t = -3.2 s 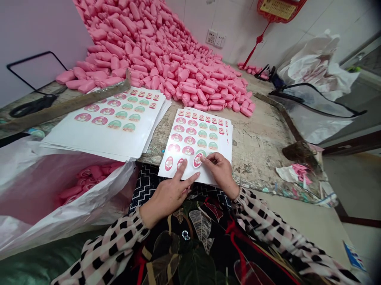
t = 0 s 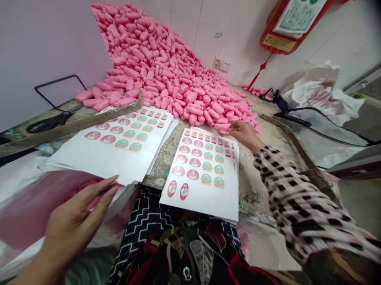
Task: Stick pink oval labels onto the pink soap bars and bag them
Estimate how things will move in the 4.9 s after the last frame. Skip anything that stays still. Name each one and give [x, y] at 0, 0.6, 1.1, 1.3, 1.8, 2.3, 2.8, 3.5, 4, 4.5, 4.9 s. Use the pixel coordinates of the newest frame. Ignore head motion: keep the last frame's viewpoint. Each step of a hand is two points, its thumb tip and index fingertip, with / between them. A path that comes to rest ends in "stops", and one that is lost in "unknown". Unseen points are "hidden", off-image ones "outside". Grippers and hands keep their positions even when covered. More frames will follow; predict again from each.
pink soap bar: hidden [174, 224] [180, 217] [181, 217] hidden hidden hidden hidden hidden hidden hidden
right hand: [227, 133]/[228, 129] [199, 204]/[194, 201] [195, 188]/[194, 188] [195, 188]/[195, 189] [195, 190]/[194, 190] [195, 187]/[194, 186] [194, 192]/[193, 192] [192, 193]/[192, 195] [190, 189]/[194, 193] [189, 187]/[195, 191] [193, 185]/[196, 187]

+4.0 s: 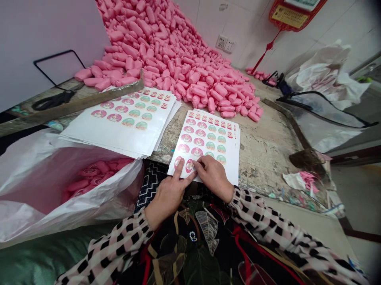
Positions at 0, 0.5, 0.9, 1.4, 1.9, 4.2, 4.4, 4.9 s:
pink soap bar: hidden hidden hidden hidden hidden [232, 108] [205, 162] [179, 198]
left hand: [182, 184]/[196, 171] [179, 185]/[196, 171] [181, 188]/[194, 173] [175, 154]/[185, 157] [184, 154]/[194, 155] [148, 161]/[148, 153] [193, 174]/[192, 152] [194, 199]/[192, 188]
right hand: [195, 162]/[198, 167] [194, 161]/[199, 164] [197, 158]/[200, 161] [197, 163]/[201, 165] [192, 170]/[196, 172] [234, 116]/[234, 109] [217, 165]/[205, 156] [186, 184]/[182, 177]

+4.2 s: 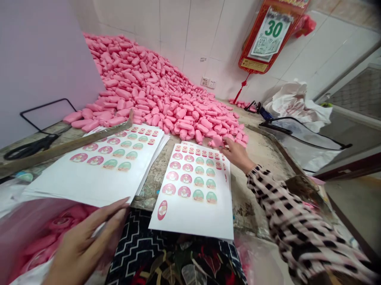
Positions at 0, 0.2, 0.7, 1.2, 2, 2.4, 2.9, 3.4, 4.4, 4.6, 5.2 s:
pink soap bar: [218, 141] [191, 213] [158, 272] [160, 241] [165, 239] [167, 237] hidden hidden hidden hidden hidden
left hand: [122, 221]/[126, 206] [176, 232]/[177, 199] [178, 272]/[177, 249] [161, 247]/[169, 221] [160, 242]/[173, 217] [161, 240]/[174, 214] [160, 239]/[174, 215] [161, 239]/[172, 216] [160, 239]/[174, 216] [160, 239]/[175, 216] [160, 235]/[176, 213]
right hand: [221, 149]/[221, 141] [204, 215]/[190, 204] [167, 250]/[164, 236] [173, 204]/[175, 204] [173, 206]/[174, 206] [172, 210]/[173, 211] [173, 206]/[175, 207] [170, 212]/[172, 213] [171, 210]/[173, 211] [172, 209]/[174, 210] [175, 207]/[177, 209]

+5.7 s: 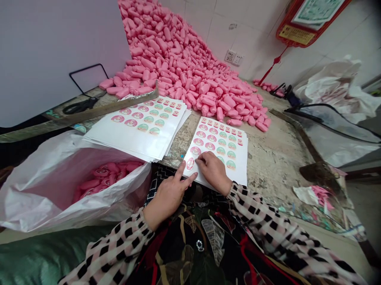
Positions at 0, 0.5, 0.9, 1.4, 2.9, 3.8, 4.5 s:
pink soap bar: hidden hidden [188, 185] hidden [186, 177] [191, 177] [198, 182]
pink oval label: [190, 163] [190, 163] [190, 163] [191, 163] [193, 173] [192, 178] [199, 183]
left hand: [183, 187]/[196, 175] [184, 187]/[196, 175] [186, 186]/[196, 172] [187, 185]/[197, 169] [186, 159]/[194, 163] [189, 160]/[198, 162] [195, 162]/[205, 169]
right hand: [198, 160]/[199, 162] [199, 161]/[200, 164] [197, 159]/[199, 164] [195, 162]/[198, 165] [198, 171]/[204, 173] [197, 177]/[200, 178] [201, 169]/[206, 166]

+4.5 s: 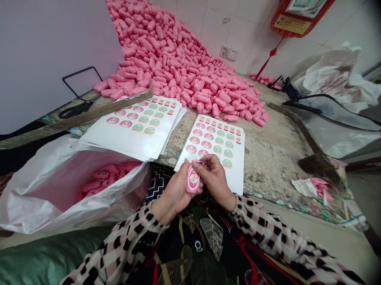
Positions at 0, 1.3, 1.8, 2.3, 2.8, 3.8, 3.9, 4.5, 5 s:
white sheet of pink and green stickers: [212, 148] [212, 148] [212, 148] [213, 148] [209, 149] [183, 153] [177, 145] [146, 122] [139, 123]
left hand: [189, 159]/[199, 165] [144, 162]/[141, 153] [183, 178]/[183, 170] [178, 187]/[178, 180] [198, 176]/[200, 185] [174, 172]/[174, 182] [161, 167]/[162, 175] [132, 145]/[133, 146] [120, 146]/[120, 144]
right hand: [195, 165]/[200, 163] [237, 118]/[240, 118] [261, 154]/[259, 151] [222, 189]/[218, 170] [221, 196]/[210, 187] [218, 170]/[219, 165] [209, 164]/[210, 160] [172, 129]/[169, 126] [163, 131]/[159, 127]

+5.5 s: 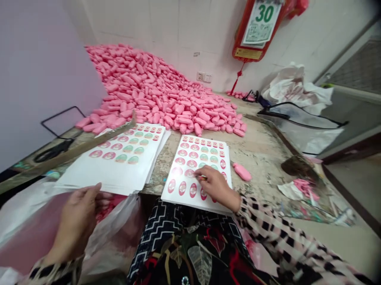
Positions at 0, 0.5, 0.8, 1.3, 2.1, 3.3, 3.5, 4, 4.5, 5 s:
pink soap bar: [242, 172] [239, 168] [243, 171] [211, 189] [220, 161] stops
pink oval label: [223, 164] [223, 164] [223, 164] [223, 164] [223, 164] [222, 163] [223, 164] [223, 163] [223, 163] [230, 160]
left hand: [108, 187]/[105, 188] [173, 191]/[171, 186] [208, 191]/[208, 192] [214, 178]/[214, 176] [221, 167]/[220, 161] [223, 169]/[223, 158] stops
right hand: [201, 176]/[195, 173] [239, 169]/[237, 167] [239, 171]/[240, 166] [223, 178]/[217, 172] [230, 160]/[229, 161] [228, 159]/[228, 161] [227, 158]/[227, 160] [229, 161]/[229, 162] [226, 160]/[229, 162] [236, 159]/[237, 162]

